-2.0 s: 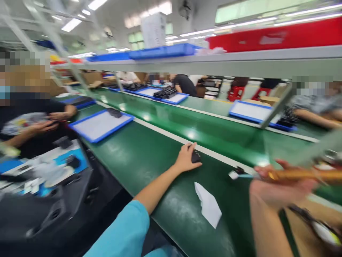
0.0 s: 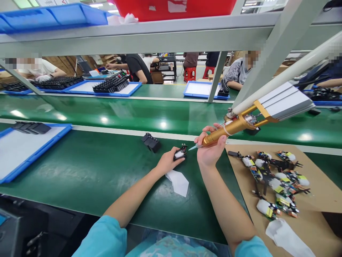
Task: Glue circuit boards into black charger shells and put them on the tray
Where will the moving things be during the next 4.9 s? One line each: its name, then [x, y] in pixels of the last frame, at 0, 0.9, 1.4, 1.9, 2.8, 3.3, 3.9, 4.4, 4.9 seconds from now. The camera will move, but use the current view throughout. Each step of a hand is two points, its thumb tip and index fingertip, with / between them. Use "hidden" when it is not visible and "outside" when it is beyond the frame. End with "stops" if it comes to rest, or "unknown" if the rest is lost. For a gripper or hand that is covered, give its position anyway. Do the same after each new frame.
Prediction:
black charger shell with circuit board: [180, 153] [178, 154] [183, 158] [182, 154] [176, 151] [176, 152] [176, 155] [177, 156] [170, 151]
left hand: [183, 159]/[181, 151] [181, 159]/[180, 149] [186, 164]/[187, 151] [184, 161]/[182, 150] [178, 153]/[181, 148] [179, 155]/[183, 146] [183, 156]/[183, 152] [183, 160]/[185, 155] [168, 141]/[175, 142]
right hand: [225, 135]/[216, 126] [224, 138]/[213, 128] [221, 143]/[208, 134] [228, 142]/[212, 128] [234, 135]/[219, 124] stops

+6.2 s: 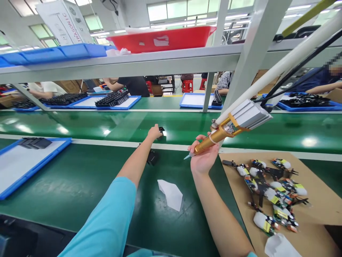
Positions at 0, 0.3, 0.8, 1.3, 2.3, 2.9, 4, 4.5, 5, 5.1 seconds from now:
gold glue dispenser gun: [226, 130] [224, 131] [222, 133] [223, 133] [221, 138] [218, 138] [223, 134] stops
black charger shell with circuit board: [161, 132] [173, 156] [172, 166] [171, 167] [168, 166] [174, 168] [170, 167] stops
left hand: [163, 135]/[159, 126] [173, 161]/[175, 147] [175, 174]/[179, 158] [175, 173]/[174, 159] [173, 171]/[171, 162] [179, 173]/[176, 163] [174, 171]/[174, 162] [172, 166]/[177, 162] [175, 167]/[177, 161] [175, 167]/[177, 162]
right hand: [219, 143]/[208, 136] [219, 143]/[209, 136] [218, 144]/[207, 136] [218, 144]/[206, 135] [212, 149]/[195, 145] [207, 151]/[196, 141] [217, 147]/[204, 135] stops

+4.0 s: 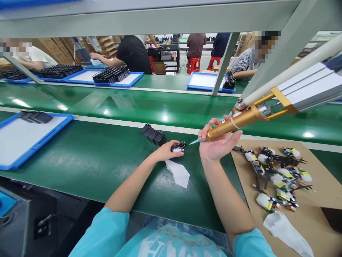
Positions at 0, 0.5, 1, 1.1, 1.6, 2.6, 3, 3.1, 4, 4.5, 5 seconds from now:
black charger shell with circuit board: [178, 148] [180, 146] [180, 148] [179, 149] [179, 151] [176, 149] [176, 148] [176, 148] [164, 137] stops
left hand: [182, 153]/[181, 144] [180, 148]/[185, 145] [183, 150]/[185, 144] [183, 149]/[185, 144] [184, 153]/[185, 146] [173, 142]/[178, 139] [175, 142]/[177, 137] [178, 145]/[177, 137] [150, 128]/[146, 121] [153, 132]/[147, 122] [160, 137]/[153, 124]

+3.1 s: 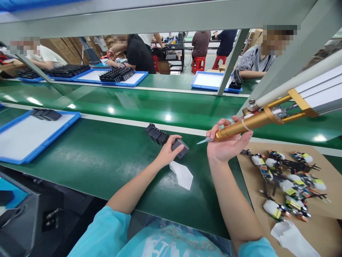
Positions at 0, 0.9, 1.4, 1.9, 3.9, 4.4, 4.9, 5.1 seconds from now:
gold glue dispenser gun: [265, 117] [261, 119] [262, 118] [263, 119] [247, 112] [246, 111] [247, 114] [248, 115]
black charger shell with circuit board: [180, 148] [168, 137] stops
left hand: [182, 146]/[181, 138] [154, 128]/[150, 121] [157, 132]/[151, 122] [164, 137]/[157, 124] unknown
right hand: [252, 131]/[235, 118] [252, 132]/[233, 119] [253, 132]/[234, 119] [253, 132]/[235, 118] [219, 123]/[232, 119] [220, 127]/[233, 120] stops

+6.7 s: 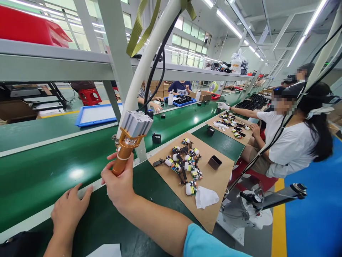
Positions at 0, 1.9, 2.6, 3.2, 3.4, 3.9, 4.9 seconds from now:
gold glue dispenser gun: [127, 144] [138, 140] [138, 141] [135, 141] [136, 141] [134, 144] [122, 152]
black charger shell with circuit board: hidden [66, 177] [48, 239] [64, 233] stops
black charger shell with circuit board: [157, 138] [157, 138] [157, 138] [75, 176] [52, 215] [76, 227] [66, 236]
left hand: [90, 184]/[80, 185] [94, 172]/[72, 168] [86, 222]/[96, 188] [95, 179]/[80, 162] [76, 212]/[73, 184] [97, 226]/[97, 192] [90, 228]/[83, 215]
right hand: [103, 174]/[114, 156] [107, 171]/[122, 151] [110, 171]/[122, 150] [106, 174]/[119, 152] [107, 173]/[120, 151] [103, 177]/[115, 155] [105, 177]/[103, 168]

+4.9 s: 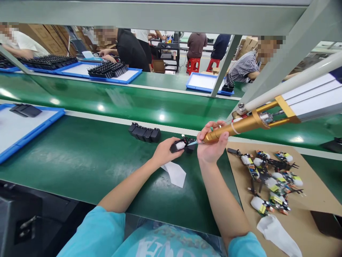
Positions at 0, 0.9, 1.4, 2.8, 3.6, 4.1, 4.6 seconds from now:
black charger shell with circuit board: [179, 146] [183, 150] [184, 152] [176, 149] [179, 149] [167, 144] [162, 136]
left hand: [182, 151]/[181, 142] [187, 155]/[186, 143] [189, 158]/[188, 145] [179, 149]/[183, 141] [181, 148]/[181, 140] [166, 134]/[176, 130] [168, 135]/[166, 130]
right hand: [227, 132]/[219, 124] [231, 136]/[220, 122] [230, 140]/[214, 128] [240, 132]/[225, 120] [242, 131]/[226, 120] stops

